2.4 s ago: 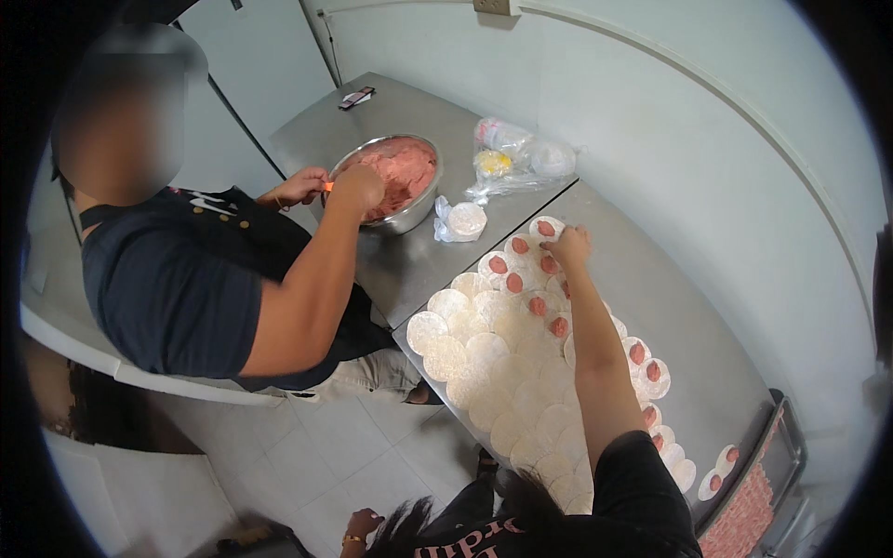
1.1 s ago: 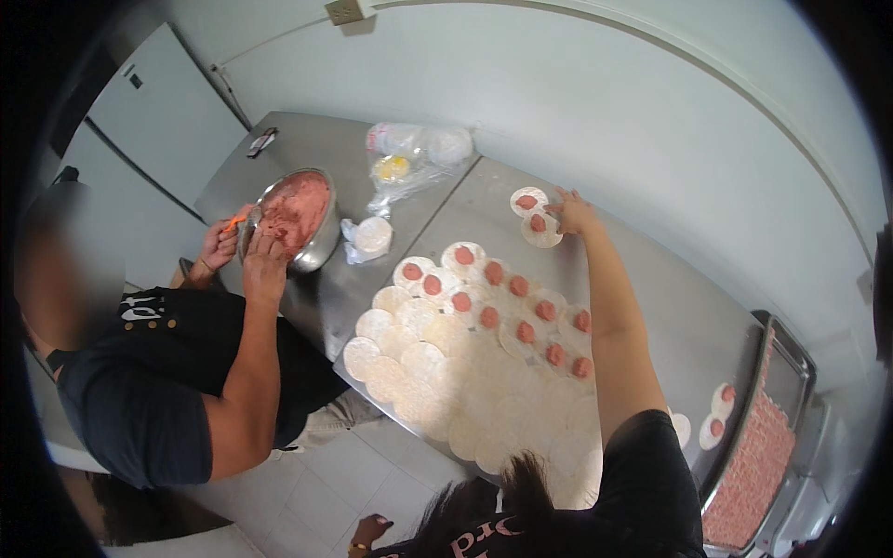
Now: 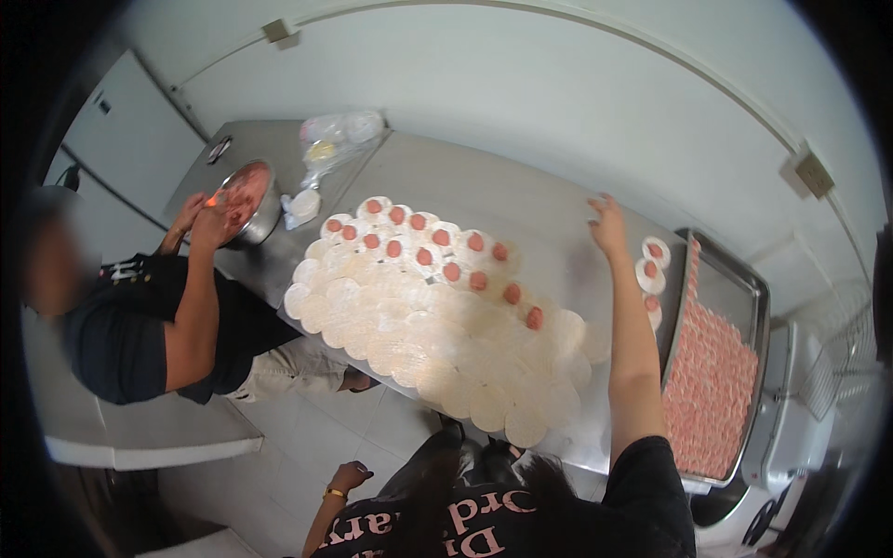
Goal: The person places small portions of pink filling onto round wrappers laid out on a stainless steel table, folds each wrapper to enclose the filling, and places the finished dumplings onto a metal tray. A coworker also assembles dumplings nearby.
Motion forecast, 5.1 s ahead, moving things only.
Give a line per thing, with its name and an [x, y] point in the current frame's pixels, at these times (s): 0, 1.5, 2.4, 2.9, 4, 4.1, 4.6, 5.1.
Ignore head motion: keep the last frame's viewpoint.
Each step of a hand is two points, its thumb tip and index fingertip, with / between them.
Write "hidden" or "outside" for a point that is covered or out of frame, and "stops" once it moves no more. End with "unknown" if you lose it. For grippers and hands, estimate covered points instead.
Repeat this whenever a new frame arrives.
round wrapper with pink filling: [476, 243] [611, 232] [621, 241] stops
round wrapper with pink filling: [502, 255] [612, 259] [623, 266] stops
round wrapper with pink filling: [419, 222] [419, 222] [474, 242] [574, 266] [602, 289] stops
round wrapper with pink filling: [442, 237] [442, 237] [505, 255] [598, 298] [620, 318] stops
round wrapper with pink filling: [374, 208] [374, 208] [374, 208] [374, 208] [451, 223] [479, 217] [555, 227] [556, 228]
round wrapper with pink filling: [398, 215] [398, 215] [398, 215] [398, 215] [472, 240] [497, 238] [561, 251] [561, 252]
left hand: [374, 475]/[364, 471] [382, 486]/[369, 485] [379, 499]/[367, 502] [394, 472]/[379, 467] [379, 502]/[368, 503] [379, 498]/[368, 498] [381, 468]/[367, 463] [381, 479]/[369, 474]
right hand: [590, 223]/[588, 201] [625, 258]/[619, 244] [514, 248]/[492, 239] [608, 298]/[591, 280] [481, 235]/[465, 221] [507, 235]/[494, 219] [575, 246]/[578, 233] [572, 240]/[577, 238]

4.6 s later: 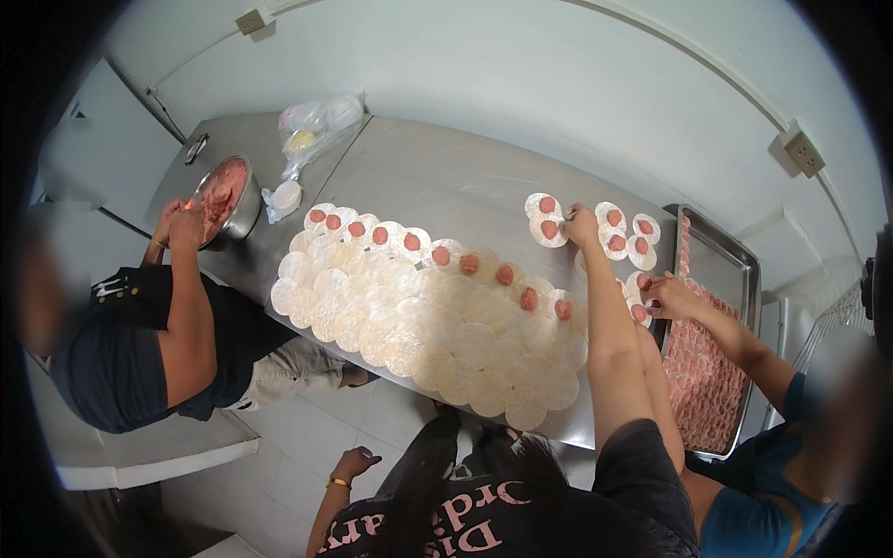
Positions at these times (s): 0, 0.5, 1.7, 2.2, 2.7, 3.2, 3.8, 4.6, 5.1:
round wrapper with pink filling: [543, 206] [543, 207] [634, 248] [636, 327] stops
round wrapper with pink filling: [550, 230] [549, 231] [623, 268] [623, 351] [623, 351] [623, 351] [609, 384] [586, 394] [592, 402]
right hand: [564, 225]/[567, 212] [560, 218]/[566, 216] [641, 267]/[636, 254] [653, 348]/[658, 345] [608, 393]/[615, 377] [609, 383]/[620, 370] [605, 411]/[616, 396] [603, 403]/[608, 403] [599, 415]/[608, 402]

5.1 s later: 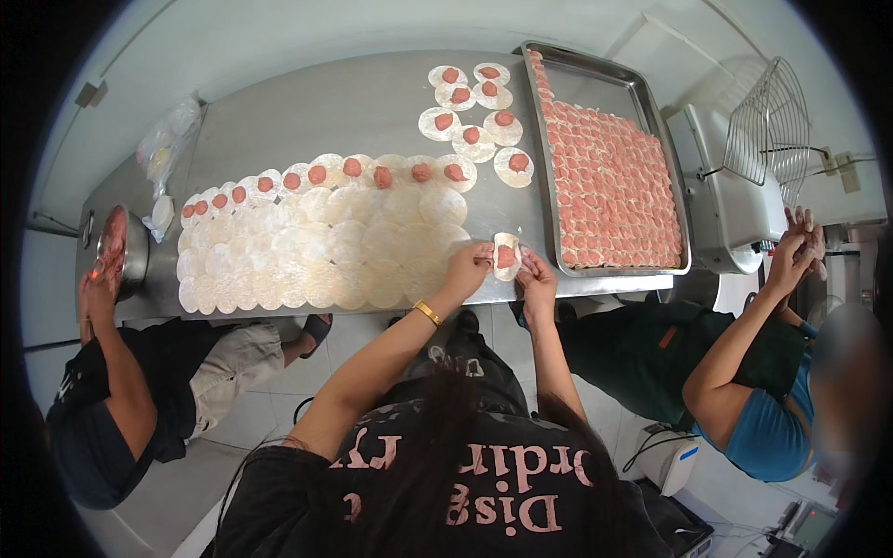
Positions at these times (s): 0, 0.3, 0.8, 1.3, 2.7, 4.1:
round wrapper with pink filling: [505, 257] [508, 259] [510, 265] [505, 275] stops
left hand: [488, 264]/[491, 246] [493, 266]/[494, 253] [495, 272]/[493, 259] [500, 287]/[495, 270] [504, 286]/[500, 270] [502, 277]/[499, 264]

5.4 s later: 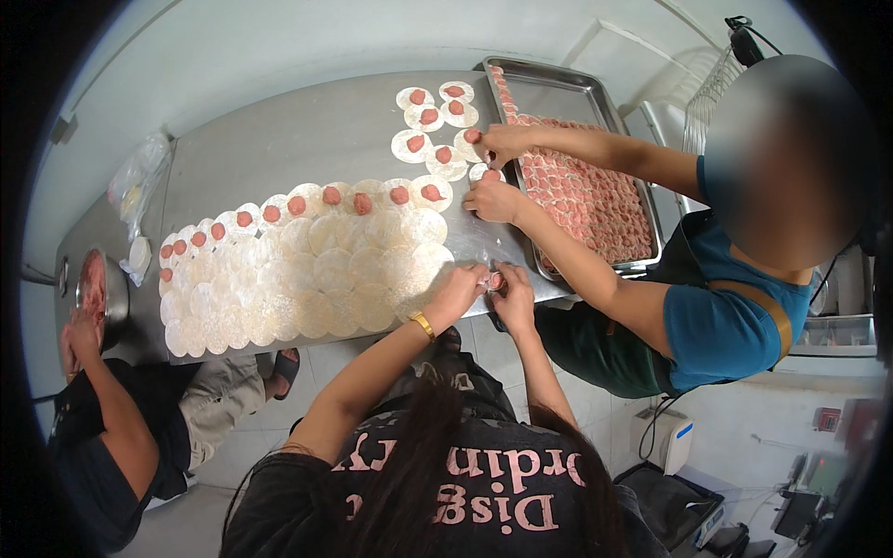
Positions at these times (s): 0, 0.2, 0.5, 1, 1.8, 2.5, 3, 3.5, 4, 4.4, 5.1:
round wrapper with pink filling: [445, 160] [445, 160] [445, 160] [445, 160] [445, 160] [445, 160] [445, 160] [457, 166] [468, 220] [483, 275] [497, 267]
round wrapper with pink filling: [493, 280] [490, 279] [495, 279] [621, 136] [600, 132] stops
left hand: [484, 287]/[482, 276] [482, 288]/[480, 277] [447, 282]/[443, 269] [304, 319]/[301, 313] [353, 352]/[343, 345] [360, 354]/[351, 344] [364, 320]/[355, 312] [389, 297]/[385, 285] [440, 233]/[445, 221] [457, 269]/[464, 266] [474, 272]/[474, 265]
right hand: [501, 288]/[496, 266] [498, 287]/[493, 268] [502, 287]/[499, 267] [616, 141]/[617, 131] [598, 142]/[591, 134] [601, 137]/[592, 131] [480, 152]/[477, 147] [463, 163]/[463, 162] [483, 215]/[474, 208] [494, 273]/[499, 258] [499, 277]/[500, 263]

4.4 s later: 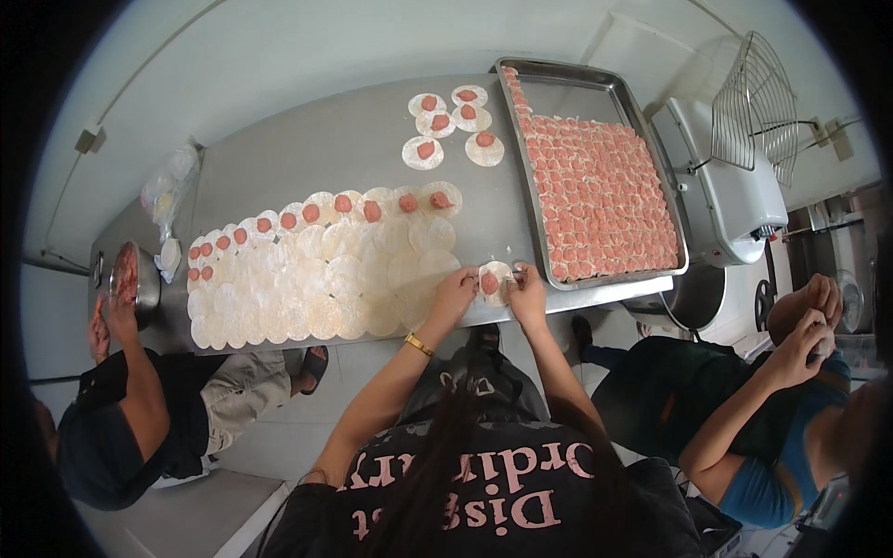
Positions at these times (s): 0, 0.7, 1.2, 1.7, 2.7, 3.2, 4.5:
round wrapper with pink filling: [493, 283] [504, 276] [502, 283] [500, 293] [506, 284] [509, 291] [515, 292]
left hand: [469, 276]/[478, 273] [486, 280]/[487, 272] [488, 295]/[486, 281] [498, 303]/[490, 288] [504, 297]/[495, 283] [505, 302]/[498, 286] [507, 296]/[505, 282]
right hand: [509, 281]/[515, 266] [512, 286]/[514, 272] [511, 294]/[512, 277] stops

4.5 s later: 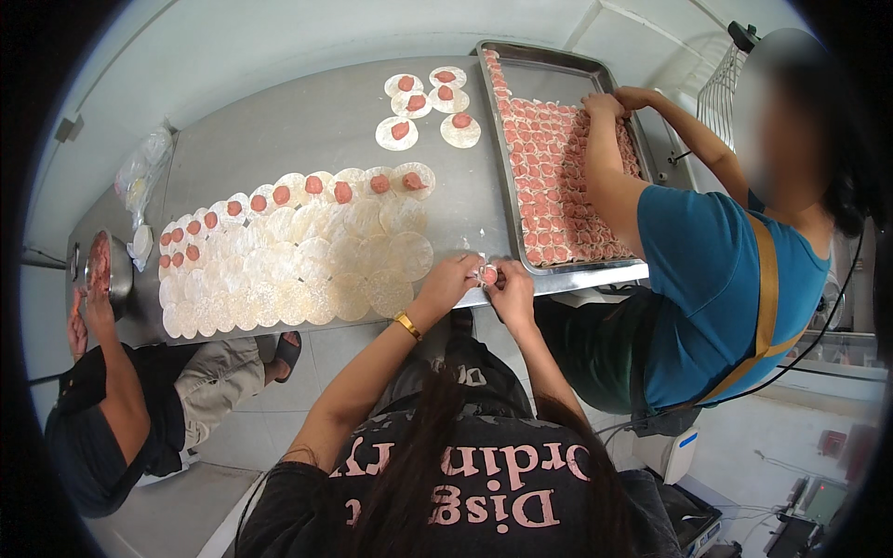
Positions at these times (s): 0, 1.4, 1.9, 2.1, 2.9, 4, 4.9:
round wrapper with pink filling: [398, 133] [398, 133] [398, 133] [398, 133] [398, 133] [395, 135] [467, 264]
round wrapper with pink filling: [488, 276] [483, 280] [549, 177] [552, 98] [510, 96] stops
left hand: [480, 280]/[478, 265] [466, 282]/[465, 267] [473, 270]/[470, 261] [472, 278]/[470, 269] [472, 282]/[471, 274] [470, 282]/[470, 273] [451, 260]/[455, 250]
right hand: [490, 280]/[494, 266] [490, 291]/[482, 268] [542, 188]/[542, 167] [547, 110]/[547, 95] [510, 104]/[506, 102] [403, 149]/[411, 142] [488, 262]/[480, 253]

